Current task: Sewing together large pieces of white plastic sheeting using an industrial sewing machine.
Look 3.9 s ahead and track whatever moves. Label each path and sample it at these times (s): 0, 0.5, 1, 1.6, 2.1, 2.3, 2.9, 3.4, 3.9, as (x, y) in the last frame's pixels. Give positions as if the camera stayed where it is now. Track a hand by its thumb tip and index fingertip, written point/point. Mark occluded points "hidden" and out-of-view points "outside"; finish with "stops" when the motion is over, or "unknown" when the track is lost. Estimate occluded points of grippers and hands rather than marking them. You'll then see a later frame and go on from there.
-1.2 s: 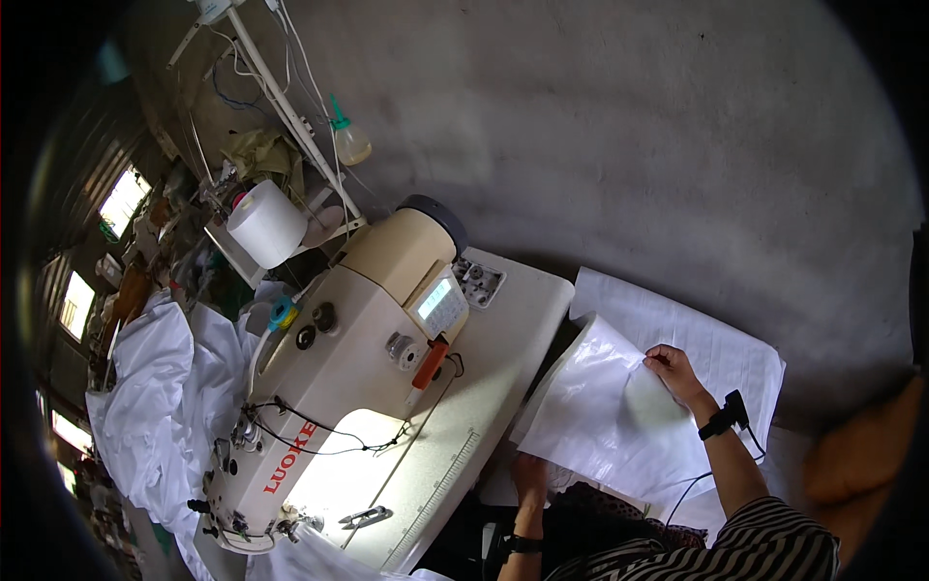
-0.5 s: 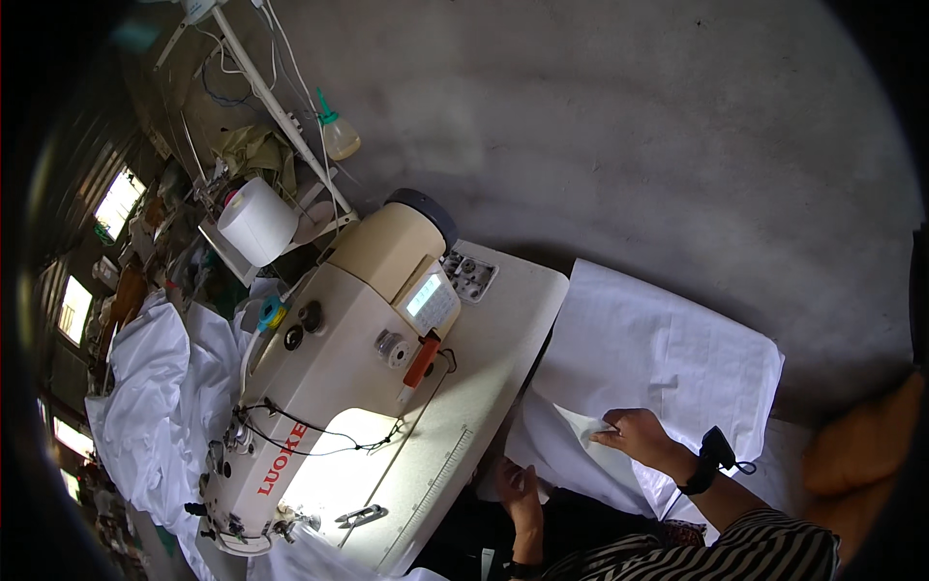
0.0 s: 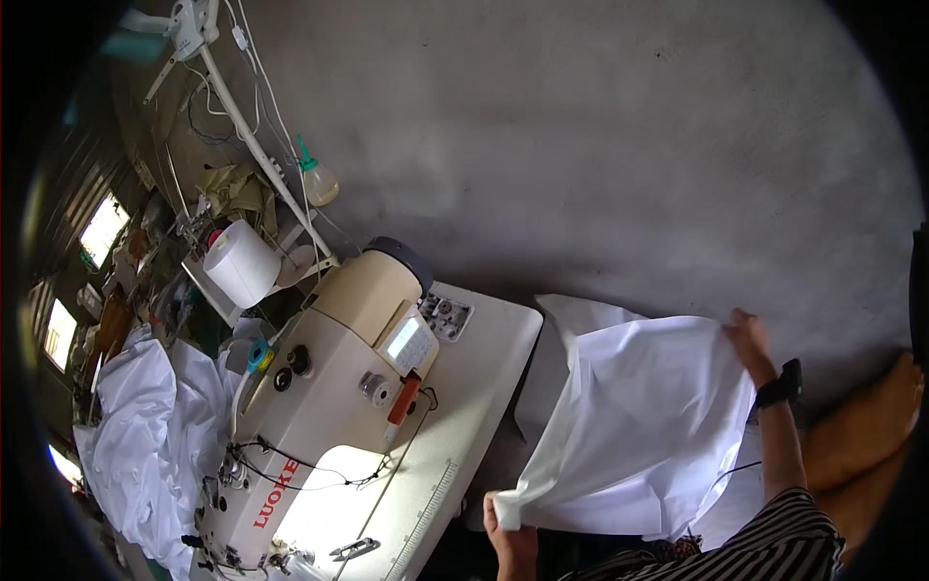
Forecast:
large white plastic sheet: (636, 428) (635, 426) (589, 410) outside hidden outside outside outside outside
left hand: (509, 503)/(507, 499) (507, 496)/(505, 485) (494, 504)/(490, 489) outside outside unknown
right hand: (722, 333)/(731, 328) (625, 410)/(645, 373) (634, 394)/(633, 376) (649, 353)/(645, 335) (609, 336)/(597, 313) (478, 534)/(453, 515) (482, 580)/(474, 551) outside outside

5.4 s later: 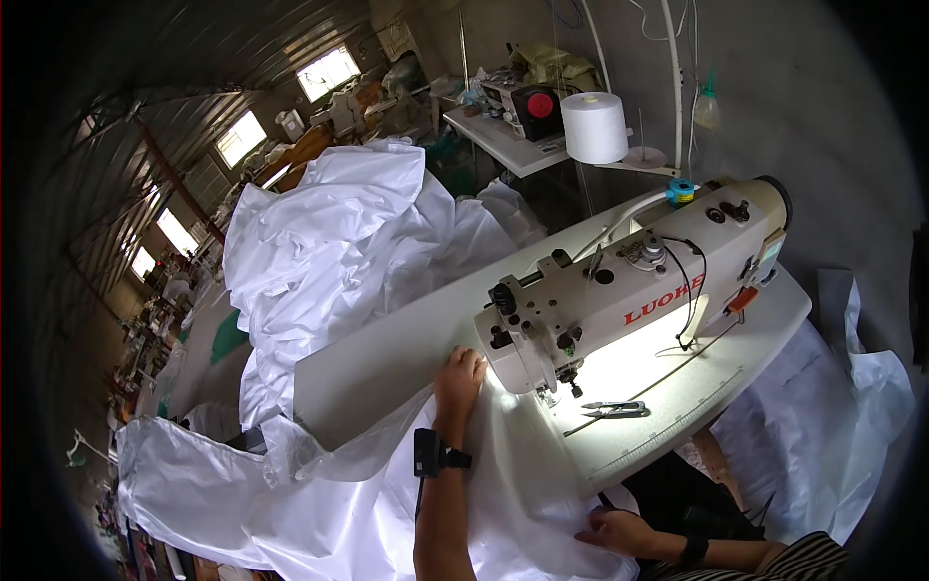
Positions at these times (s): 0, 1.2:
large white plastic sheet: (486, 501) (527, 543)
glossy white plastic sheeting: (334, 479) (329, 510)
left hand: (484, 361)/(475, 360) (551, 416)/(544, 414)
right hand: (577, 536)/(588, 521) (601, 502)/(604, 508)

